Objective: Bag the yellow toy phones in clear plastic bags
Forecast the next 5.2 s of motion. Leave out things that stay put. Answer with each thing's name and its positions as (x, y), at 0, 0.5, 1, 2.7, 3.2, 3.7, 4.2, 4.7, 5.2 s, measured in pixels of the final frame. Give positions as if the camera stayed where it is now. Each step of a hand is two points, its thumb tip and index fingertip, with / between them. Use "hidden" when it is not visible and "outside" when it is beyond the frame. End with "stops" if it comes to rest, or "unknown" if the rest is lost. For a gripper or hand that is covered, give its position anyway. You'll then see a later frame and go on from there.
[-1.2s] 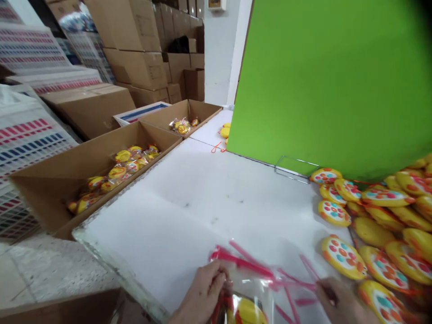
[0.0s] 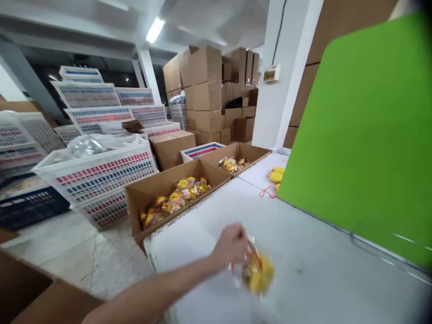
left hand: (250, 236)/(248, 237) outside outside outside unknown

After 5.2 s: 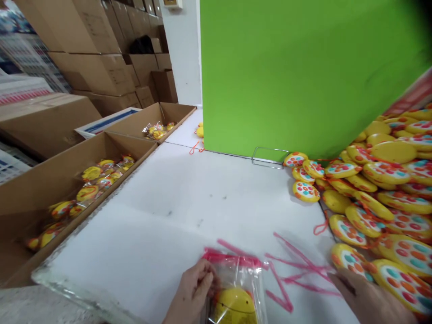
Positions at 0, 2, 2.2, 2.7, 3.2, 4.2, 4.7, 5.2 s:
yellow toy phone: (306, 191) (273, 200) (258, 224) (249, 244) (256, 262) (244, 270) (239, 287) (231, 308)
clear plastic bag: hidden hidden hidden (233, 281) (222, 287) (235, 300) (225, 302) (227, 296)
right hand: (333, 274)/(332, 278) (273, 207)/(269, 194) (259, 230)/(254, 214) (256, 246)/(253, 233) (265, 259)/(262, 251) (258, 277)/(252, 257) unknown

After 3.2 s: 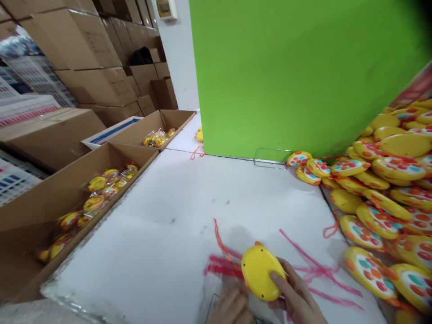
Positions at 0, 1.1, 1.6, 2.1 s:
yellow toy phone: (263, 272) (251, 281) (246, 300) (239, 323)
clear plastic bag: (229, 299) (243, 314) (233, 317) (234, 310)
left hand: (247, 318)/(249, 304) (244, 308)/(243, 311) (221, 279)/(224, 286) (229, 290)/(236, 291)
right hand: (273, 268)/(269, 259) (266, 289)/(259, 266) unknown

